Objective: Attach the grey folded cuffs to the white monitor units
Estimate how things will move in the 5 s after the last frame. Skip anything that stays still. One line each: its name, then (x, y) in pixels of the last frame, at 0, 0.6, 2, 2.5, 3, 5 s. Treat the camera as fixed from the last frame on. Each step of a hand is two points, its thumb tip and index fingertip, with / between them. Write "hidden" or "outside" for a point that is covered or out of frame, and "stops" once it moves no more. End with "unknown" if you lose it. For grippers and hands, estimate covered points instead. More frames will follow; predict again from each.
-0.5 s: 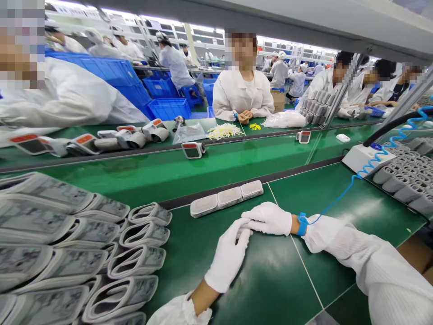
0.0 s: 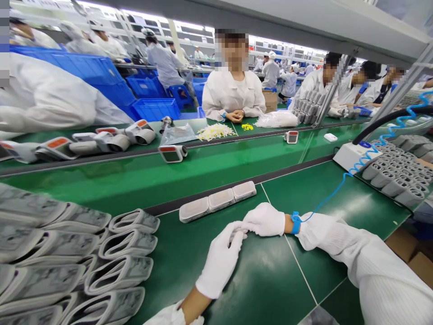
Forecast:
white monitor unit: (331, 137) (331, 137) (331, 137) (331, 137) (331, 137) (285, 145)
left hand: (242, 233)/(247, 227) (249, 239)/(253, 227) (249, 236)/(256, 228) (249, 237)/(256, 227) (248, 239)/(257, 223) (246, 230)/(248, 230)
right hand: (240, 228)/(244, 227) (240, 236)/(255, 227) (240, 234)/(244, 229) (244, 230)/(242, 227) (246, 228)/(243, 218) (273, 154)/(281, 140)

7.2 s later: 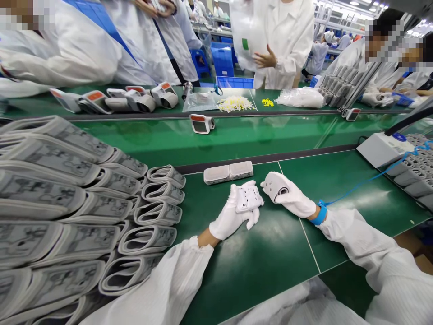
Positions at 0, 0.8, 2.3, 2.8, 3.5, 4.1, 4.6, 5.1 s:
white monitor unit: (248, 197) (252, 202) (258, 196) (244, 193) (254, 196) (256, 200) (255, 196) (255, 195)
grey folded cuff: (274, 187) (270, 199) (271, 197) (256, 205) (258, 215) (258, 220) (258, 217) (262, 213)
left hand: (232, 182)/(257, 182) (239, 191)/(266, 192) (261, 208)/(256, 183) (257, 203)/(249, 185) (259, 198)/(260, 191) (257, 198)/(258, 198) (263, 206)/(257, 192) (252, 191)/(261, 191)
right hand: (274, 201)/(269, 173) (264, 215)/(264, 184) (263, 213)/(265, 188) (270, 201)/(260, 192) (264, 208)/(258, 197) (260, 210)/(264, 209) unknown

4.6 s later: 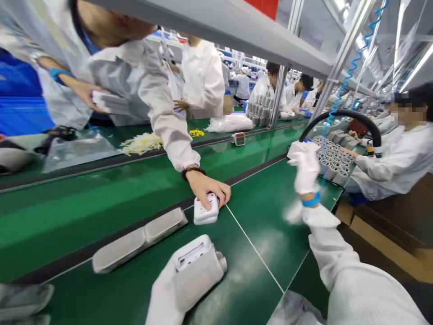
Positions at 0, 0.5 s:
grey folded cuff: (200, 279) (204, 270)
left hand: (202, 261)/(197, 243) (183, 250)/(199, 241)

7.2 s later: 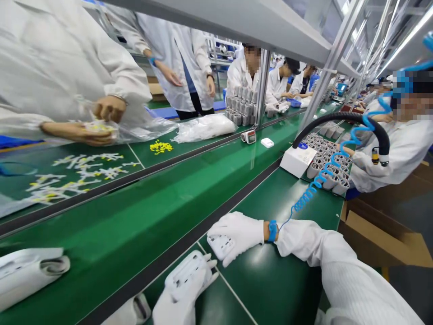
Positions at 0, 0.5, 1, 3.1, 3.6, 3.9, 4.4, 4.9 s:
grey folded cuff: (130, 312) (130, 312) (130, 312) (172, 284) (163, 292) (164, 291) (179, 288) (151, 282)
white monitor unit: (187, 275) (188, 292) (192, 301) (156, 323) outside outside outside outside
white monitor unit: (267, 143) (267, 143) (267, 143) (267, 143) (265, 168) (262, 189) (257, 239) (257, 239)
left hand: (200, 277)/(192, 259) (204, 285)/(195, 248) (210, 284)/(202, 262) (149, 297)/(160, 271) (133, 319)/(133, 294) (133, 318)/(131, 305) (150, 310)/(158, 295) unknown
right hand: (222, 267)/(209, 242) (322, 198)/(329, 190) (324, 181)/(346, 169) (203, 284)/(196, 210) unknown

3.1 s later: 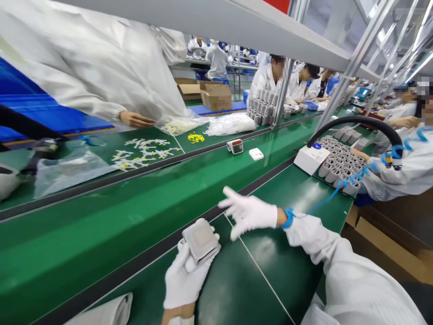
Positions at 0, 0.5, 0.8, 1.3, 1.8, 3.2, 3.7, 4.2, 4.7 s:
grey folded cuff: (200, 239) (193, 244) (194, 242) (206, 241) (197, 220) (203, 228) (187, 256) (186, 268) (182, 273)
white monitor unit: (193, 257) (177, 266) (181, 267) (188, 267) (118, 299) (119, 303) (123, 305) outside (142, 300)
white monitor unit: (256, 154) (264, 171) (269, 181) (277, 198) stops
left hand: (190, 238)/(195, 225) (180, 250)/(179, 235) (180, 248)/(179, 241) (196, 240)/(198, 235) (115, 275)/(131, 245) (166, 283)/(117, 269) (91, 319)/(101, 276) outside/(113, 291) outside/(150, 260)

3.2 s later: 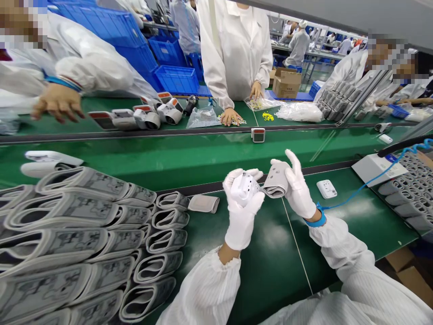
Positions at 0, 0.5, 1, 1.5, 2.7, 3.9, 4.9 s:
grey folded cuff: (276, 179) hidden hidden hidden (268, 214) (235, 242) (222, 131)
white monitor unit: hidden (247, 190) (254, 191) (274, 187) (268, 196) (226, 225) (217, 120)
left hand: (266, 193)/(242, 173) (240, 187)/(236, 173) (244, 198)/(247, 180) (261, 203)/(261, 176) (257, 218)/(260, 210) (245, 203)/(258, 204) (249, 197)/(249, 186)
right hand: (285, 170)/(285, 153) (258, 208)/(264, 167) (257, 215)/(261, 169) (258, 213)/(262, 166) (265, 224)/(259, 210) (267, 215)/(261, 207) unknown

